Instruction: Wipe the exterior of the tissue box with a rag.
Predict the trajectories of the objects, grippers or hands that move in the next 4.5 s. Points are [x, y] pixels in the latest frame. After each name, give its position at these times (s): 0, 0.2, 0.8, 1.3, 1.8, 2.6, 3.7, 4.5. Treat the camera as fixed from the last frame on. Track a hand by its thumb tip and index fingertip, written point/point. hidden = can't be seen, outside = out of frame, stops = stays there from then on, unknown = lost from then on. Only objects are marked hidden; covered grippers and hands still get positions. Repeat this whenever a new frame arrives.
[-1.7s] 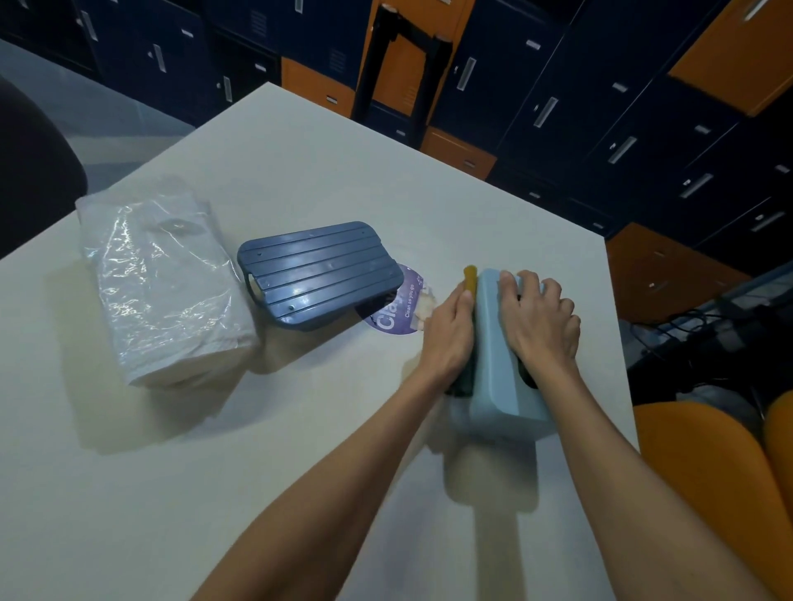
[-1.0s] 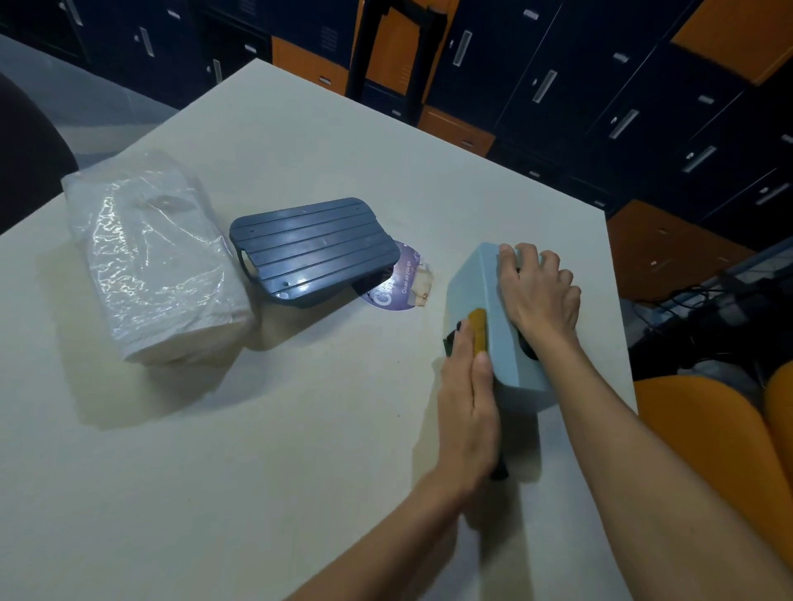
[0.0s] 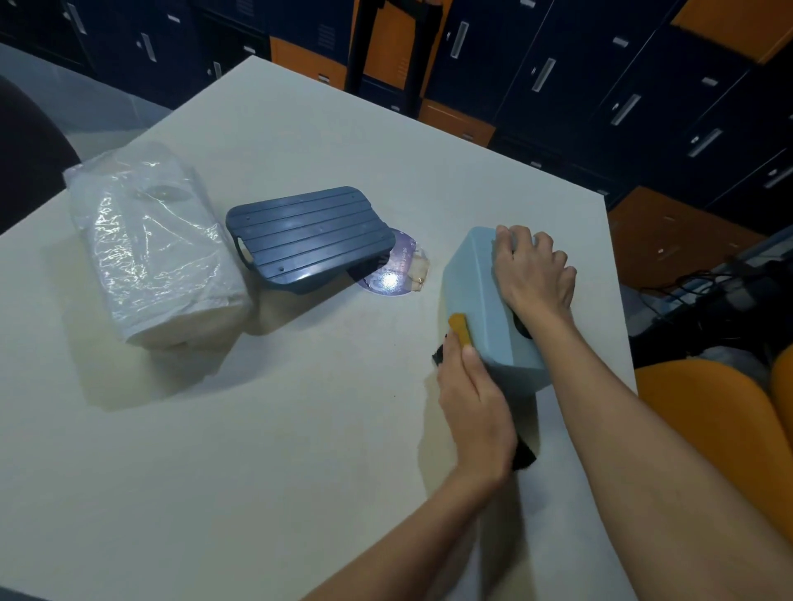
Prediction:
green and yellow rag: [468, 359] [474, 356] [456, 288] [460, 278] [457, 283] [459, 307] [468, 372] [462, 377]
left hand: [465, 348]/[455, 323] [471, 342]/[465, 320] [451, 266]/[464, 272] [453, 250]/[469, 259] [451, 266]/[469, 276] [454, 280]/[470, 283] [467, 375]/[456, 347] [435, 359]/[458, 368]
right hand: [508, 229]/[514, 235] [509, 230]/[514, 237] [504, 231]/[511, 237] [504, 232]/[515, 237] [507, 231]/[516, 236] [511, 230]/[518, 236] [486, 257]/[488, 225] [485, 256]/[496, 219]

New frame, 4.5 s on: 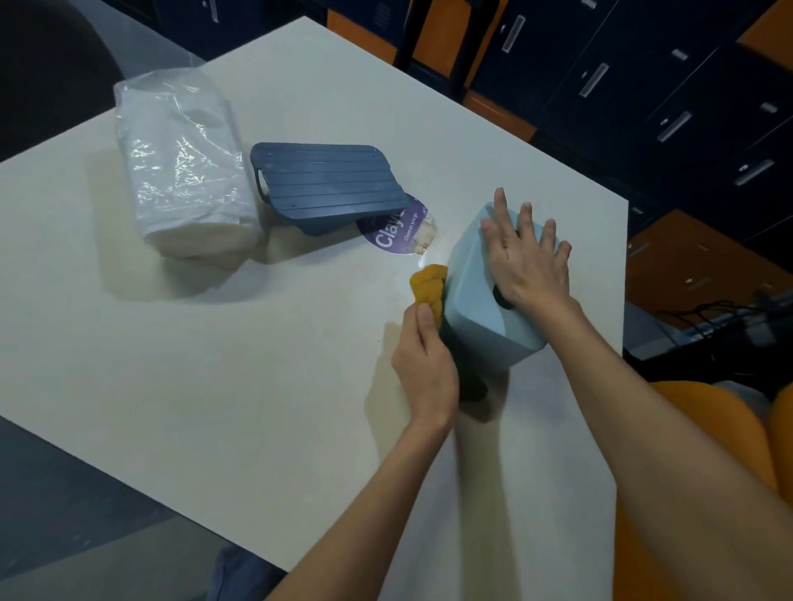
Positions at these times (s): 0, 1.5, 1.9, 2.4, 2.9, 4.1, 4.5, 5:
light blue tissue box: [493, 292] [475, 287] [488, 293] [495, 296] [493, 292] [494, 296] stops
green and yellow rag: [444, 328] [362, 266] [414, 251] [428, 253] [440, 274] [417, 253] [408, 287] [415, 271]
left hand: [421, 307]/[441, 319] [347, 217]/[375, 216] [424, 215]/[446, 223] [427, 239]/[440, 215] [430, 289]/[452, 280] [427, 224]/[444, 219] [412, 250]/[431, 254] [415, 224]/[434, 224]
right hand: [487, 221]/[505, 189] [479, 208]/[470, 209] [488, 220]/[482, 237] [484, 217]/[480, 219] [484, 216]/[479, 216] [487, 217]/[481, 215] stops

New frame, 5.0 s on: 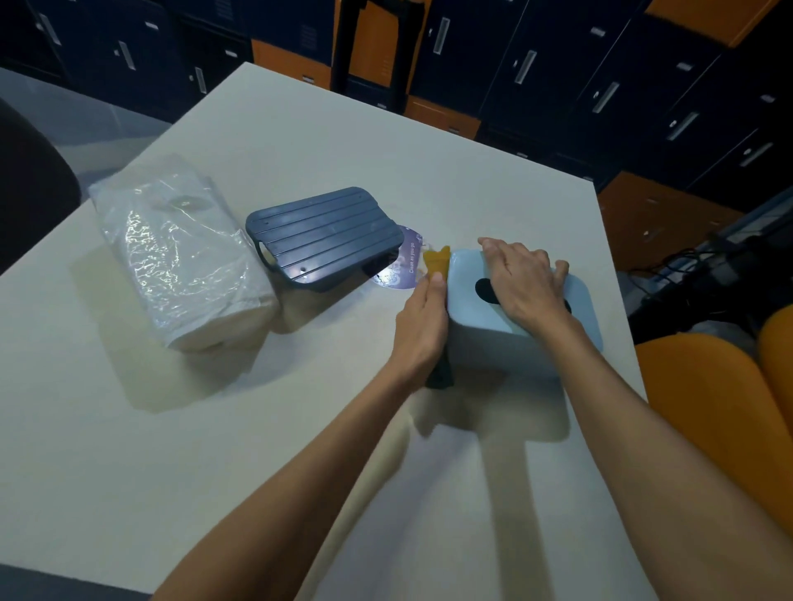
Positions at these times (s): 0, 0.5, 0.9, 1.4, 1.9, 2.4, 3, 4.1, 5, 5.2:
green and yellow rag: [440, 310] [388, 308] [437, 348] [437, 330] [379, 317] [444, 373] [450, 326] [405, 320] [448, 329] [483, 359]
left hand: [434, 268]/[445, 259] [385, 261]/[407, 274] [428, 315]/[445, 335] [426, 283]/[433, 307] [368, 273]/[393, 284] [427, 332]/[442, 338] [452, 299]/[457, 274] [388, 285]/[404, 301] [429, 305]/[442, 306] [460, 346]/[451, 327]
right hand: [495, 242]/[486, 241] [498, 244]/[485, 243] [494, 244]/[483, 243] [497, 247]/[485, 242] [499, 247]/[487, 242] [498, 246]/[486, 244] [499, 247]/[487, 243] [513, 241]/[503, 253] stops

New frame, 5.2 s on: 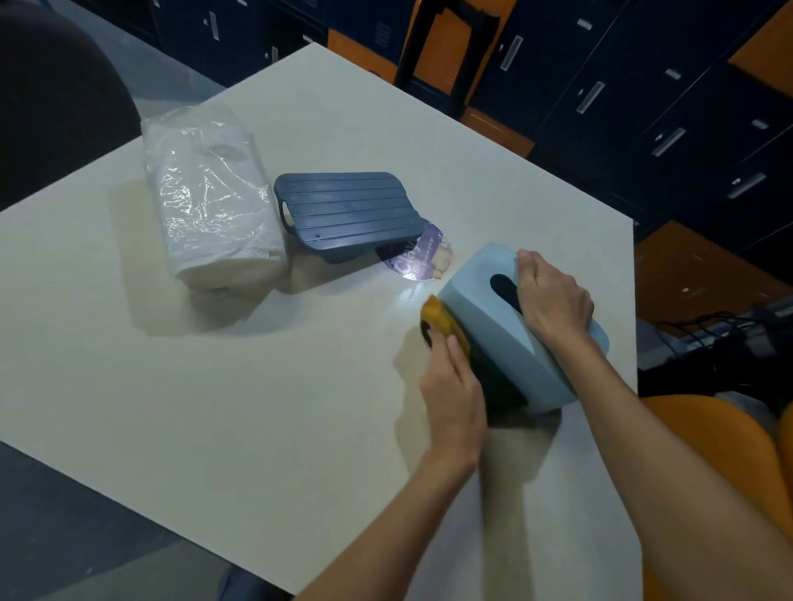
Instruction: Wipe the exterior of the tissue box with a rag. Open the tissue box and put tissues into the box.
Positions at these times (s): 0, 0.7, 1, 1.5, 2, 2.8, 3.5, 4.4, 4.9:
light blue tissue box: [520, 326] [516, 326] [517, 324] [515, 322] [499, 308] [494, 317] [535, 342] [535, 342] [511, 328]
green and yellow rag: [473, 359] [469, 344] [439, 297] [460, 318] [515, 395] [475, 420] [557, 488] [544, 520] [544, 520]
left hand: [452, 341]/[448, 322] [488, 350]/[457, 311] [452, 298]/[428, 268] [481, 328]/[451, 288] [551, 428]/[544, 371] [471, 421]/[497, 406] [602, 480]/[619, 466] [552, 291]/[554, 290] [499, 252]/[473, 270]
right hand: [532, 251]/[523, 259] [534, 251]/[524, 260] [538, 252]/[526, 258] [542, 252]/[531, 259] [543, 250]/[538, 259] [545, 251]/[539, 253] [660, 439]/[639, 435] [624, 408]/[611, 396] [615, 340]/[580, 352]

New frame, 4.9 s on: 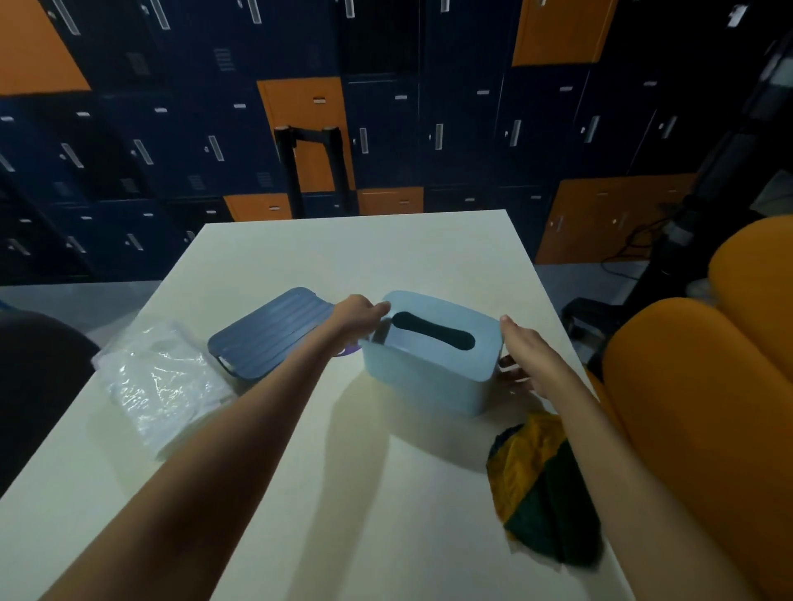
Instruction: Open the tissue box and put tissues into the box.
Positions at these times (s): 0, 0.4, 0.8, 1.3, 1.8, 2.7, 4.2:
light blue tissue box: [432, 349] [425, 324] [403, 319] [392, 336] [384, 334] stops
plastic-wrapped pack of white tissues: [164, 387] [164, 387] [164, 387] [164, 387] [164, 387] [178, 391] [103, 370]
left hand: [386, 303]/[377, 326] [369, 260]/[366, 293] [359, 309]/[352, 307] [354, 353]/[340, 331] [261, 315]/[260, 291] [123, 364]/[133, 393] [93, 340]/[99, 317]
right hand: [504, 316]/[498, 336] [503, 276]/[493, 297] [472, 285]/[477, 279] [457, 331]/[452, 320] [377, 275]/[367, 271] [116, 344]/[167, 335] [107, 370]/[103, 289]

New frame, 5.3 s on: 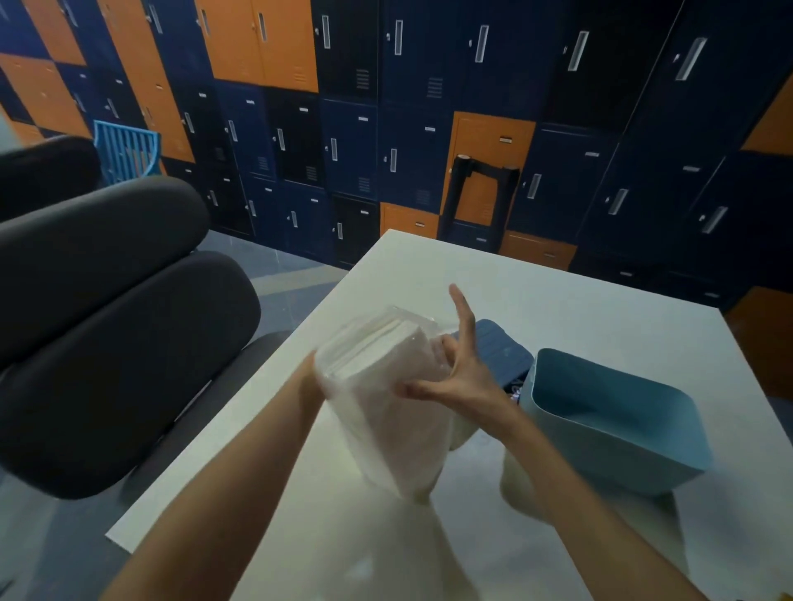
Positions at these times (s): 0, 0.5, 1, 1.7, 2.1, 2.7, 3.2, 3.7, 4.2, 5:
plastic-wrapped pack of white tissues: [390, 403] [405, 404] [424, 422] [423, 418] [408, 407] [405, 414] [408, 408] [402, 412] [408, 402] [428, 388]
right hand: [396, 389]/[445, 288] [413, 388]/[435, 344] [437, 443]/[457, 366] [420, 473]/[448, 419] [416, 461]/[432, 414] [477, 367]/[481, 355] [456, 381]/[469, 377] [451, 365]/[449, 365] [456, 369]/[475, 385] [468, 364]/[476, 360]

